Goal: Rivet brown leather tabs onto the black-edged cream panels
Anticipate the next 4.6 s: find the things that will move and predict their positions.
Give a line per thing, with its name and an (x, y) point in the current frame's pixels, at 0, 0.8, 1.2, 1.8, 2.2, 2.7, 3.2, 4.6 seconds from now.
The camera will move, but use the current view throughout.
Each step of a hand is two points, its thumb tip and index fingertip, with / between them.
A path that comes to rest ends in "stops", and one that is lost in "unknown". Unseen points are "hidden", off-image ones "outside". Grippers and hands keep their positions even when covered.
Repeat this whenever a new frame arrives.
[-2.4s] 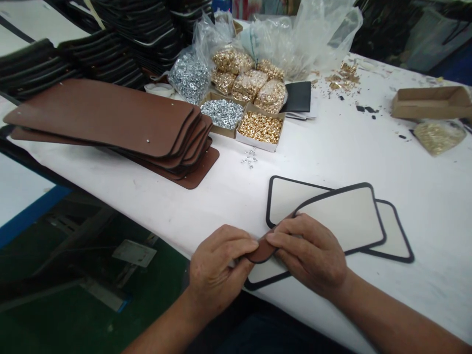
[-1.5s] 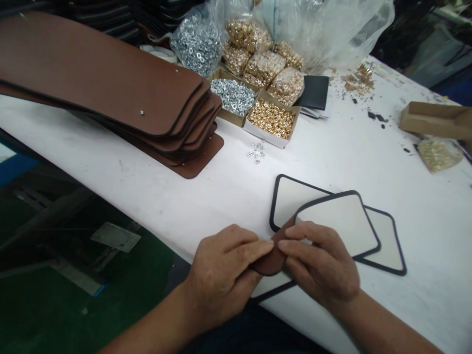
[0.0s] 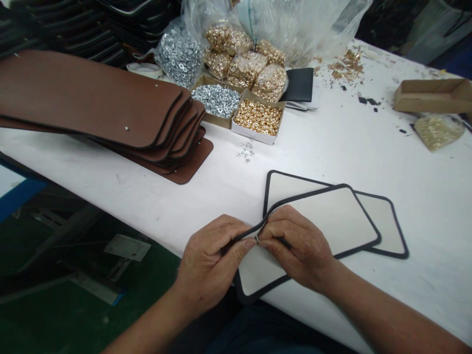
black-edged cream panel with brown leather back: (311, 228) (317, 244) (315, 244) (336, 259) (310, 290) (239, 268) hidden (303, 301)
small silver rivet washer: (257, 239) hidden hidden hidden hidden (193, 208) hidden hidden
left hand: (253, 240)/(261, 235) (254, 239)/(261, 235) (251, 244)/(259, 238) (253, 247)/(259, 248) (238, 270)/(232, 236) (163, 284)/(166, 251) unknown
right hand: (263, 237)/(262, 244) (260, 235)/(258, 233) (257, 236)/(254, 236) (265, 240)/(261, 241) (273, 206)/(273, 214) (238, 158)/(244, 158) (295, 186)/(292, 193) (313, 255)/(308, 255)

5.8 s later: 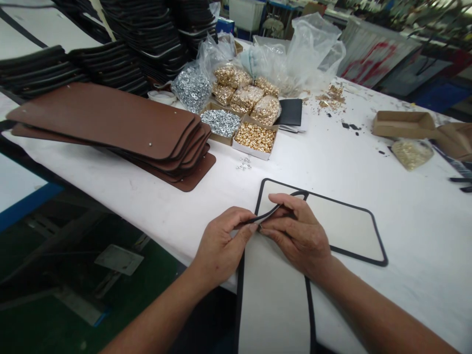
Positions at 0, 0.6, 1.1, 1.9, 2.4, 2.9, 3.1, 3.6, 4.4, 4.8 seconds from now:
black-edged cream panel with brown leather back: (274, 295) (274, 295) (278, 298) (286, 285) (280, 283) (274, 280) (272, 267) (315, 253) stops
small silver rivet washer: hidden hidden hidden hidden hidden hidden hidden (375, 282) (358, 283) (358, 284)
small silver rivet washer: (259, 227) (259, 226) hidden hidden hidden hidden hidden (373, 232) (364, 241) (361, 240)
small silver rivet washer: hidden hidden hidden hidden hidden hidden hidden hidden (252, 267) (245, 252)
left hand: (254, 224)/(262, 224) (255, 226)/(263, 222) (253, 227)/(264, 222) (245, 237)/(235, 213) unknown
right hand: (269, 227)/(265, 230) (264, 225)/(269, 207) (267, 222)/(264, 220) (299, 199)/(299, 192) (264, 169)/(262, 170) (247, 170)/(249, 170) (252, 169)/(251, 172) (255, 255)/(248, 259) (260, 272)/(256, 272) (258, 255)/(252, 258)

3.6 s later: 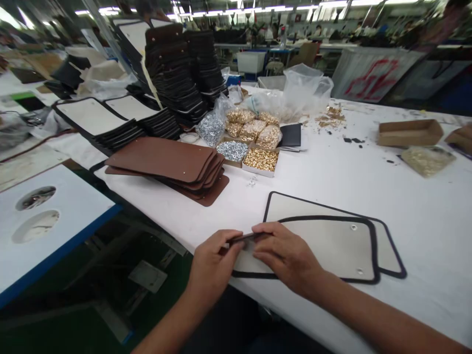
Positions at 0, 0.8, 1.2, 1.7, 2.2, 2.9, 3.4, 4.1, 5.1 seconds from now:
black-edged cream panel with brown leather back: (310, 249) (312, 253) (308, 251) (288, 220) (284, 222) (289, 231) (293, 234) (242, 256) (243, 270)
small silver rivet washer: (359, 270) (345, 271) (342, 271) (320, 217) (314, 218) (324, 231) (328, 234) (288, 314) hidden
small silver rivet washer: (354, 228) (349, 236) (344, 235) (313, 191) (307, 192) (309, 202) (313, 205) (299, 262) hidden
small silver rivet washer: hidden (259, 262) (253, 250) (246, 235) (245, 236) hidden hidden (215, 198) (264, 207)
left hand: (240, 241)/(245, 234) (245, 253)/(254, 245) (248, 249)/(255, 242) (243, 235)/(249, 233) (242, 233)/(250, 232) (242, 239)/(248, 234) (243, 240)/(248, 233) (186, 229)/(192, 224) (237, 205)/(233, 202)
right hand: (260, 250)/(255, 253) (267, 268)/(262, 265) (264, 253)/(258, 254) (253, 236)/(248, 238) (251, 236)/(246, 236) (249, 235)/(245, 229) (249, 232)/(247, 231) (256, 186)/(254, 183) (298, 191)/(292, 191)

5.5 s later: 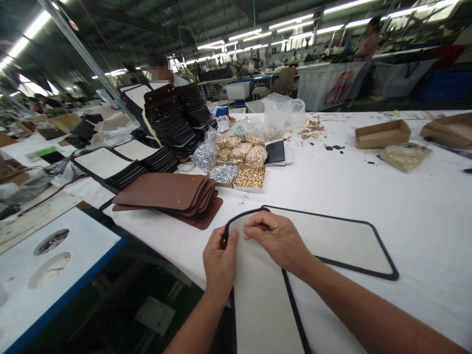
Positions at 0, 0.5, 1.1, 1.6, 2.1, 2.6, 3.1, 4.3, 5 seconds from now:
black-edged cream panel with brown leather back: (262, 300) (257, 322) (255, 314) (253, 309) (254, 314) (254, 316) (255, 314) (258, 314) (266, 295)
left hand: (235, 231)/(235, 227) (231, 259)/(236, 256) (232, 265)/(241, 260) (232, 264)/(239, 260) (233, 261)/(241, 258) (233, 259)/(242, 256) (235, 259)/(242, 253) (237, 268)/(240, 264) (245, 288)/(251, 267)
right hand: (248, 229)/(245, 228) (252, 273)/(247, 280) (256, 277)/(251, 282) (254, 275)/(246, 280) (241, 261)/(237, 261) (241, 261)/(236, 263) (241, 260)/(239, 262) (243, 258)/(242, 261) (252, 251)/(251, 255)

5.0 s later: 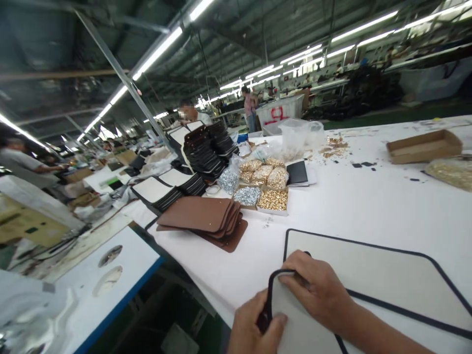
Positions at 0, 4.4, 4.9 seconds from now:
left hand: (280, 318)/(284, 294) (286, 292)/(282, 283) (283, 285)/(284, 279)

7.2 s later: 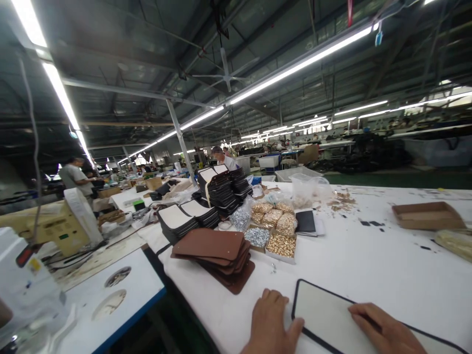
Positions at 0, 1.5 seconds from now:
black-edged cream panel: (361, 329) (377, 338)
left hand: (298, 326)/(290, 307) (307, 320)/(305, 319)

